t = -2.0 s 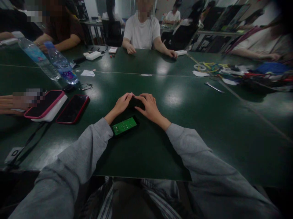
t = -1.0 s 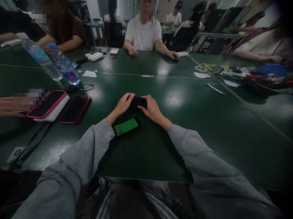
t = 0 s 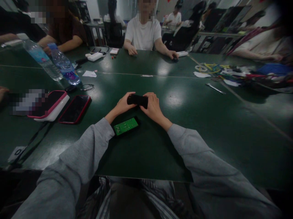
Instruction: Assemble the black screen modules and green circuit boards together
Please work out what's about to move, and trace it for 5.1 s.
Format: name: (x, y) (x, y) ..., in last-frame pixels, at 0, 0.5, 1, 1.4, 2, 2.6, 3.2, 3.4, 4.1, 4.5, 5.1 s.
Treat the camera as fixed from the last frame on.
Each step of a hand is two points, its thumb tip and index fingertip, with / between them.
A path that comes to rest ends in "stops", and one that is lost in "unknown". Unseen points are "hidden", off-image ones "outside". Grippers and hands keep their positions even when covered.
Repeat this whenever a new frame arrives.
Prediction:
black screen module casing: (138, 100) (138, 101) (140, 101) (139, 101) (138, 100) (141, 102) (139, 94) stops
black screen module casing: (127, 128) (127, 128) (127, 128) (127, 128) (127, 128) (127, 128) (127, 128) (127, 128) (127, 125) (130, 117) (142, 107)
green circuit board with small screen: (126, 126) (126, 126) (126, 126) (126, 126) (126, 126) (126, 126) (126, 126) (126, 126) (126, 122) (129, 114) (142, 105)
left hand: (136, 105)/(135, 93) (136, 105)/(136, 94) (138, 107)/(135, 94) (138, 106)/(136, 93) (134, 95)/(133, 92) (134, 96)/(126, 102) (134, 97)/(133, 92) (133, 96)/(131, 92) (132, 95)/(131, 93) (130, 94)/(130, 93) (137, 99)/(137, 97)
right hand: (142, 106)/(142, 97) (140, 105)/(143, 97) (140, 104)/(143, 96) (140, 106)/(141, 97) (143, 100)/(141, 97) (150, 94)/(148, 99) (144, 100)/(145, 96) (131, 118)/(131, 108) (125, 130)/(124, 116) (131, 121)/(130, 108) (142, 110)/(143, 100)

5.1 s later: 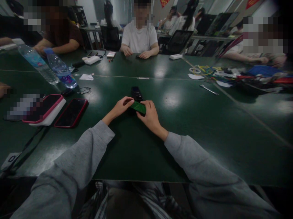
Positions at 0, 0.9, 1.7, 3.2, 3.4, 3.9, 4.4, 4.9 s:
black screen module casing: (138, 109) (134, 108) (146, 96) (143, 97) stops
left hand: (134, 101)/(134, 100) (130, 97)/(132, 97) (123, 91)/(128, 95) (130, 99)/(132, 100) (131, 100)/(133, 99) (132, 102)/(134, 100) stops
right hand: (139, 112)/(139, 103) (135, 112)/(137, 104) (149, 103)/(149, 92) (144, 106)/(141, 94) (145, 103)/(145, 95) (145, 104)/(143, 97) (145, 104)/(144, 101) (144, 106)/(142, 101)

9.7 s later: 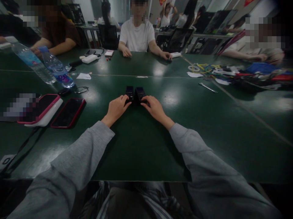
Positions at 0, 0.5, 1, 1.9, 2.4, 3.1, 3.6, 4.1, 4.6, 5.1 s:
black screen module casing: (130, 94) (128, 93) (127, 93) (128, 86) (119, 81) (121, 90) (120, 93) stops
black screen module casing: (140, 95) (141, 95) (147, 94) (147, 87) (140, 89) (138, 92) stops
left hand: (130, 103)/(128, 99) (129, 102)/(127, 99) (127, 101)/(126, 97) (128, 99)/(127, 96) (122, 95)/(121, 93) (121, 100)/(121, 97) (122, 99)/(120, 98) (125, 101)/(127, 93) stops
right hand: (142, 103)/(142, 101) (142, 103)/(142, 101) (147, 99)/(147, 98) (147, 98)/(146, 97) (142, 101)/(140, 100) stops

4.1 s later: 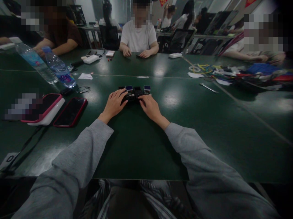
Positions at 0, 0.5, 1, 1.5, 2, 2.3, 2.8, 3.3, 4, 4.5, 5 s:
right hand: (141, 101)/(138, 99) (141, 101)/(138, 99) (142, 101)/(138, 99) (142, 101)/(138, 99) (142, 101)/(138, 99) (142, 101)/(138, 99) (142, 101)/(138, 99) (142, 101)/(138, 99) (141, 101)/(137, 98) (141, 102)/(138, 99) (146, 99)/(143, 94)

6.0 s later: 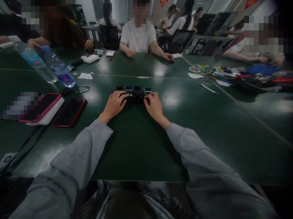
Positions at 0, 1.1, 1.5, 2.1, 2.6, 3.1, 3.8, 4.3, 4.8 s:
black screen module casing: (138, 94) (138, 94) (138, 94) (138, 94) (138, 96) (142, 99) hidden hidden hidden
green circuit board with small screen: (148, 93) (156, 104) (195, 119) (275, 151) (275, 151) (275, 151) hidden hidden hidden
right hand: (146, 100)/(145, 98) (160, 111)/(160, 100) unknown

